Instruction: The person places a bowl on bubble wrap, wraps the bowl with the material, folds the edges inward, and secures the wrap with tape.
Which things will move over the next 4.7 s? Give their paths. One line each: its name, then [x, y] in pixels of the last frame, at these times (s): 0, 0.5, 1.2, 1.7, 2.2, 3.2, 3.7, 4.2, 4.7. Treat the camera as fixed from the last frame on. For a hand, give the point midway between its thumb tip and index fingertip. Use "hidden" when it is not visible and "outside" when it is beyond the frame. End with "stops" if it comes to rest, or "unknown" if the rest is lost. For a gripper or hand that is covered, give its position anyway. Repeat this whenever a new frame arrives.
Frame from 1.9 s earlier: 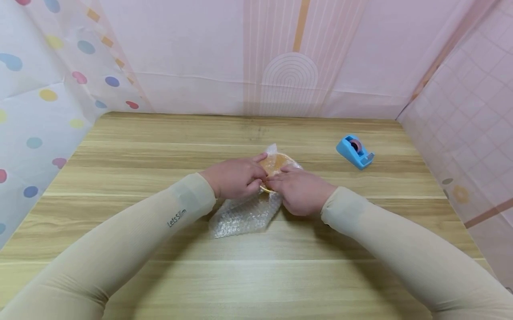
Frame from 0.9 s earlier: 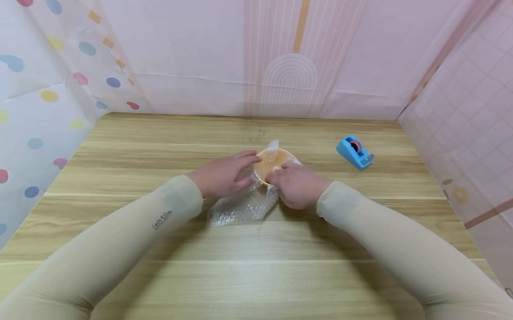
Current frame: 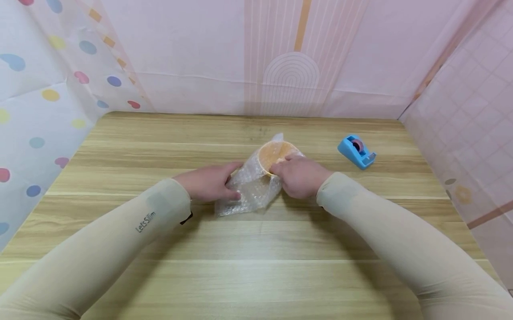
clear bubble wrap sheet: [256, 184] [257, 182] [262, 178] [268, 174] [273, 170] [275, 166] [278, 164] stops
left hand: [233, 179] [223, 185] [233, 169] [244, 165] [253, 157] [259, 165] [262, 170] stops
right hand: [265, 176] [266, 174] [265, 174] [263, 173] [265, 175] [270, 178] [278, 168] [283, 159] [283, 159]

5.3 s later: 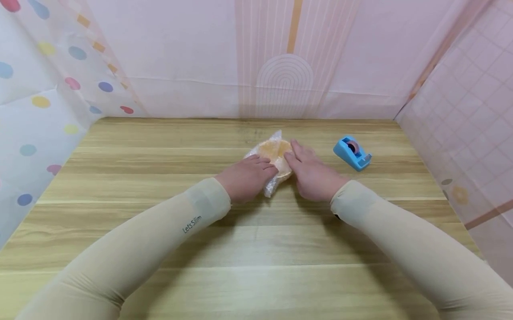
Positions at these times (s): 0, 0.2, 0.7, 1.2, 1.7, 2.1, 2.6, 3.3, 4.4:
left hand: [259, 175] [259, 175] [259, 176] [258, 177] [258, 178] [257, 179] [258, 179] [258, 179] [269, 182]

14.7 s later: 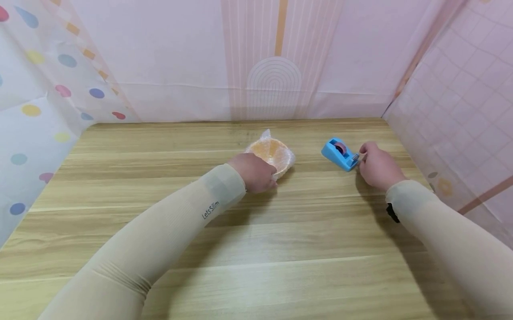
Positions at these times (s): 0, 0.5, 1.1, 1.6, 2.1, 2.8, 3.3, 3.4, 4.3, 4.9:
blue tape dispenser: [340, 154] [339, 154] [339, 154] [333, 154] [325, 152] stops
right hand: [348, 157] [344, 161] [345, 166] [334, 168] [324, 165] [327, 169] [327, 170] [327, 171] [329, 173] [331, 173]

